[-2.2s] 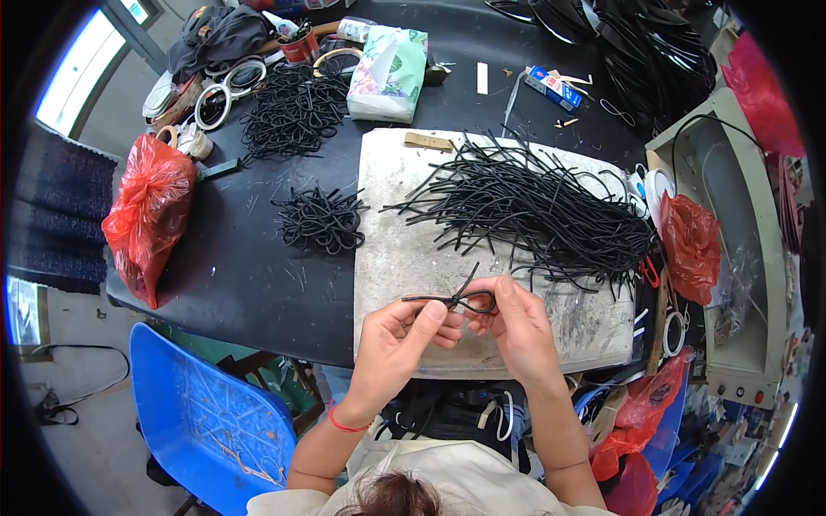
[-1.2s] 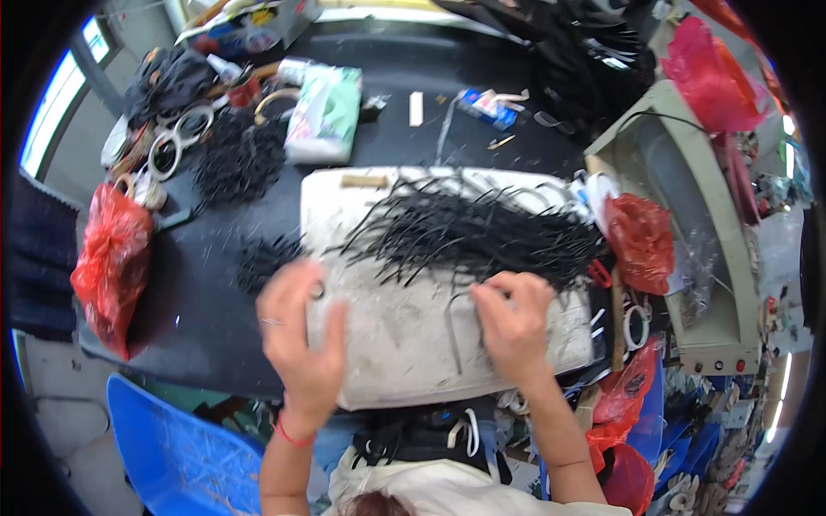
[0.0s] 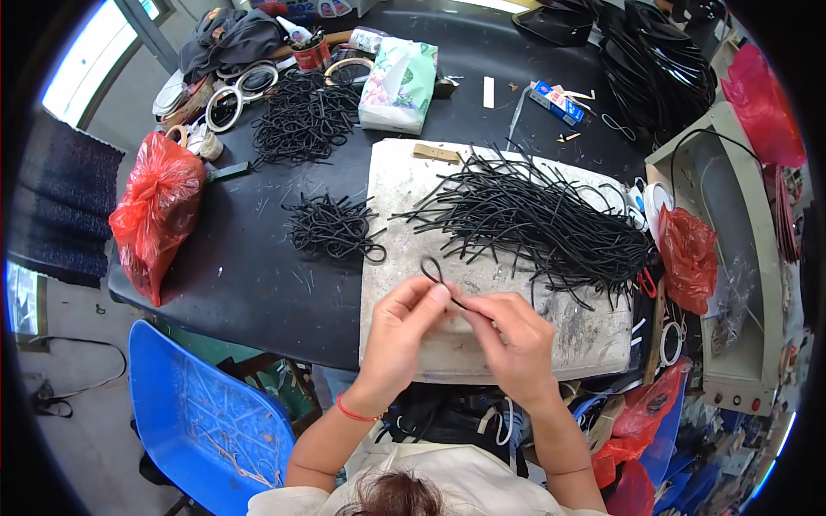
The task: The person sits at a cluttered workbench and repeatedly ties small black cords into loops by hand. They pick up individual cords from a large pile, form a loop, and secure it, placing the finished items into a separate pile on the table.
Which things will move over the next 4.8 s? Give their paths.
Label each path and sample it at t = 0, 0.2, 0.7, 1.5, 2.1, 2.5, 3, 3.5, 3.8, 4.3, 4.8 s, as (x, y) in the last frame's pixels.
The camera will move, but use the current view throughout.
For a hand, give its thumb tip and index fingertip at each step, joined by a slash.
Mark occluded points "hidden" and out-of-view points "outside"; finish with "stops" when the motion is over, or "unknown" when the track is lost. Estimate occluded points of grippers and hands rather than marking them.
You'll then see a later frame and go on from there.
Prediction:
black cord: (441, 284) (436, 306) (453, 304) (457, 302) (456, 306) (465, 303) (447, 322) (463, 335) (473, 334) stops
left hand: (435, 287)/(448, 289) (431, 286)/(444, 293) (450, 310)/(455, 314) (445, 311)/(451, 296) (444, 318)/(443, 298) (442, 316)/(440, 301) (451, 329)/(436, 300) (461, 343)/(453, 307) (466, 339)/(468, 349) (468, 353)/(477, 350) (460, 341)/(466, 337)
right hand: (478, 313)/(475, 295) (492, 314)/(492, 298) (494, 316)/(491, 298) (467, 348)/(456, 325) (455, 324)/(457, 326) (451, 325)/(457, 331) (456, 325)/(459, 312) (472, 314)/(471, 324) (472, 314)/(476, 330) (477, 313)/(482, 335) (477, 319)/(479, 324)

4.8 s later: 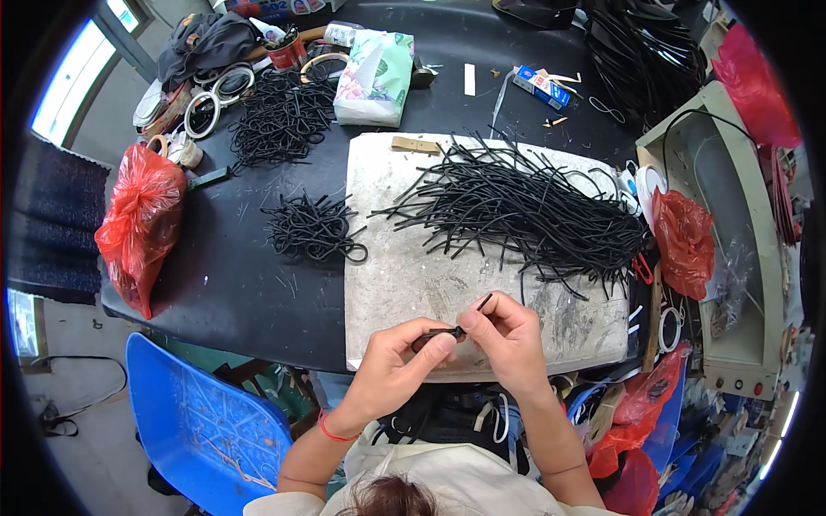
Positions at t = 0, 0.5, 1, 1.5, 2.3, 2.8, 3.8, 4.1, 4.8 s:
black cord: (458, 333) (449, 326) (447, 316) (452, 330) (441, 310) (461, 331) (454, 314) (453, 313) (446, 320)
left hand: (447, 340)/(454, 335) (443, 336)/(446, 329) (435, 323)/(438, 315) (447, 325)/(459, 324) (433, 317)/(446, 309) (459, 340)/(464, 338) (448, 316)/(446, 310) (429, 303)/(448, 304) (441, 323)/(442, 313)
right hand: (464, 317)/(466, 322) (461, 335)/(460, 327) (463, 333)/(453, 318) (466, 311)/(459, 299) (493, 295)/(472, 291) (469, 313)/(476, 326) (463, 322)/(466, 312) (481, 303)/(464, 304) (456, 331)/(452, 323)

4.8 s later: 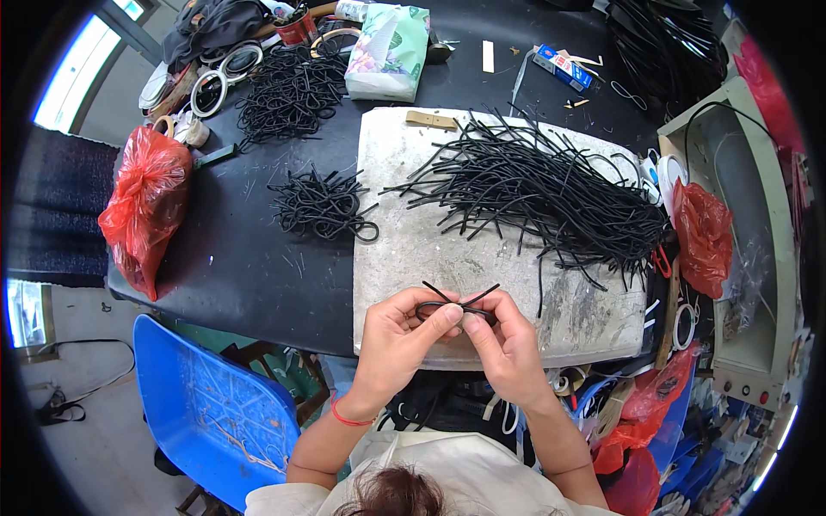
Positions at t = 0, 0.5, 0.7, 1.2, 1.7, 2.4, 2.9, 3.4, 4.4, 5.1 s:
black cord: (460, 306) (456, 305) (454, 290) (451, 321) (456, 307) (461, 302) (452, 291) (305, 245) (325, 259) (325, 259)
black cord: (539, 267) (539, 267) (539, 267) (539, 267) (539, 267) (539, 267) (539, 267) (546, 267) (471, 308) (443, 278)
left hand: (454, 309)/(456, 298) (450, 308)/(454, 297) (442, 282)/(450, 275) (455, 320)/(459, 323) (452, 310)/(460, 302) (454, 309)/(457, 295) (441, 298)/(448, 288) (326, 240)/(315, 230) (448, 324)/(459, 327) (441, 286)/(451, 277)
right hand: (469, 318)/(465, 308) (466, 319)/(462, 307) (461, 319)/(461, 303) (467, 310)/(455, 301) (494, 286)/(477, 278) (473, 316)/(467, 308) (483, 293)/(465, 290) (544, 263)/(552, 251) (514, 283)/(522, 267) (468, 300)/(463, 284)

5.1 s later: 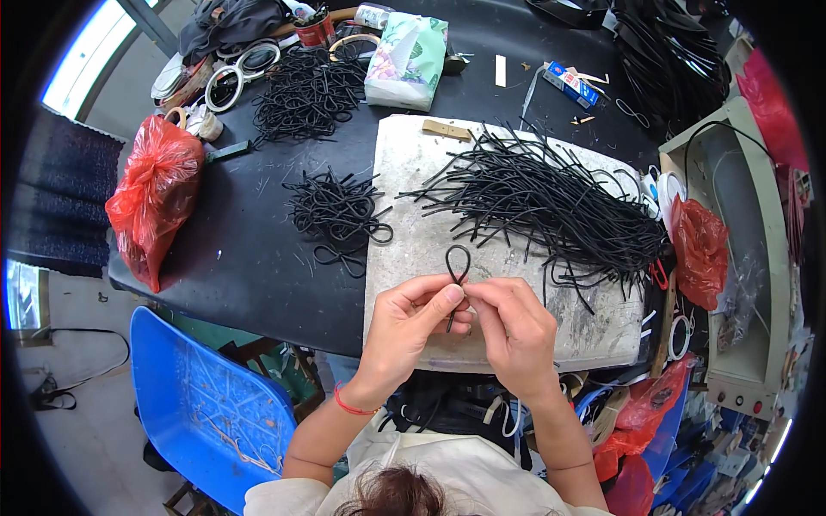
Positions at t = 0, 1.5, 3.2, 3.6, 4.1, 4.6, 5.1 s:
black cord: (458, 280) (478, 327) (487, 327) (480, 332) (481, 322) (493, 327) (490, 321)
left hand: (453, 289)/(461, 281) (458, 324)/(464, 317) (477, 342)/(476, 326) (473, 341)/(472, 333) (483, 337)/(480, 317) (484, 339)/(483, 334) (479, 333)/(476, 328)
right hand: (477, 303)/(475, 287) (501, 317)/(494, 304) (490, 295)/(490, 294) (484, 313)/(485, 324) (491, 302)/(490, 311) (503, 302)/(502, 308) (506, 299)/(503, 310)

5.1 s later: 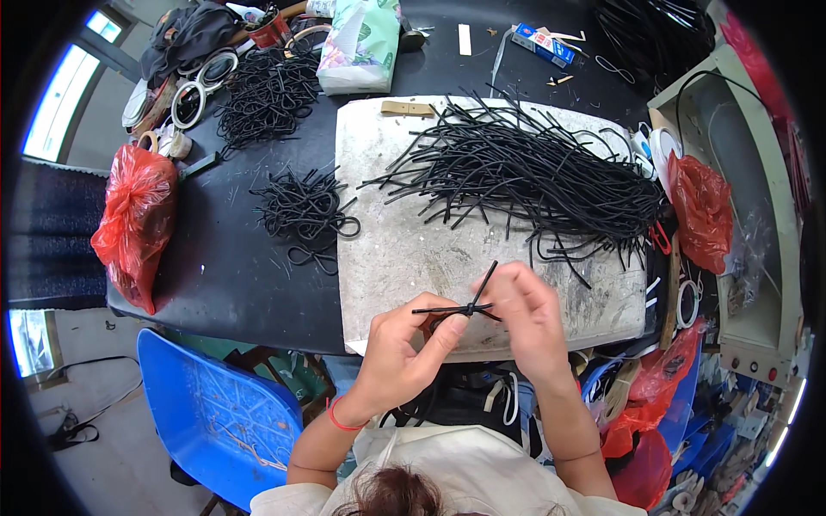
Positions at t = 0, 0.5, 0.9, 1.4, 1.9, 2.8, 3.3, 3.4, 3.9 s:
black cord: (467, 310) (474, 310) (452, 284) (459, 287) (447, 277) (456, 352) (496, 351) (505, 350) (473, 323)
left hand: (461, 322)/(459, 315) (476, 329)/(474, 319) (445, 298)/(452, 302) (446, 295)/(461, 300) (434, 281)/(441, 295) (470, 377)/(475, 354) (503, 368)/(499, 344) (511, 368)/(504, 343) (473, 332)/(468, 327)
right hand: (485, 284)/(483, 295) (480, 280)/(491, 303) (505, 268)/(484, 273) (474, 300)/(467, 291) (465, 290)/(455, 288) (480, 338)/(480, 327) (518, 341)/(520, 333) (525, 329)/(524, 328) (476, 296)/(486, 310)

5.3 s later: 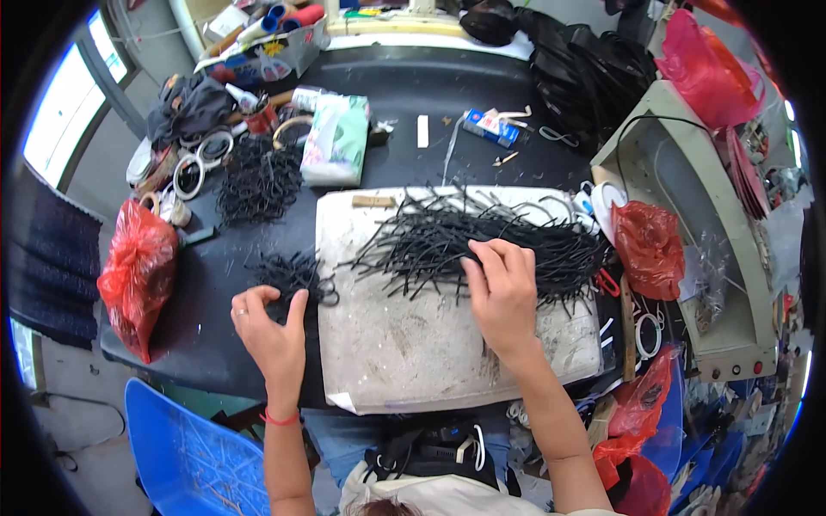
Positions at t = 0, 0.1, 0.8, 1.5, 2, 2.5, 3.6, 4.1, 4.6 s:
black cord: hidden hidden (442, 311) (392, 324) (404, 341) (420, 349) (416, 336) (424, 368) (429, 363)
left hand: (296, 296)/(278, 294) (323, 294)/(304, 278) (400, 354)/(407, 353) (387, 328)/(400, 323) (397, 341)/(412, 344) (412, 364)/(418, 351) (405, 347)/(398, 332) (421, 381)/(408, 349) (422, 377)/(420, 361)
right hand: (466, 265)/(467, 256) (462, 255)/(463, 244) (484, 294)/(480, 277) (418, 344)/(409, 330) (425, 343)/(417, 332) (438, 330)/(431, 319) (418, 343)/(426, 341) (425, 345)/(425, 344) (427, 339)/(429, 340)

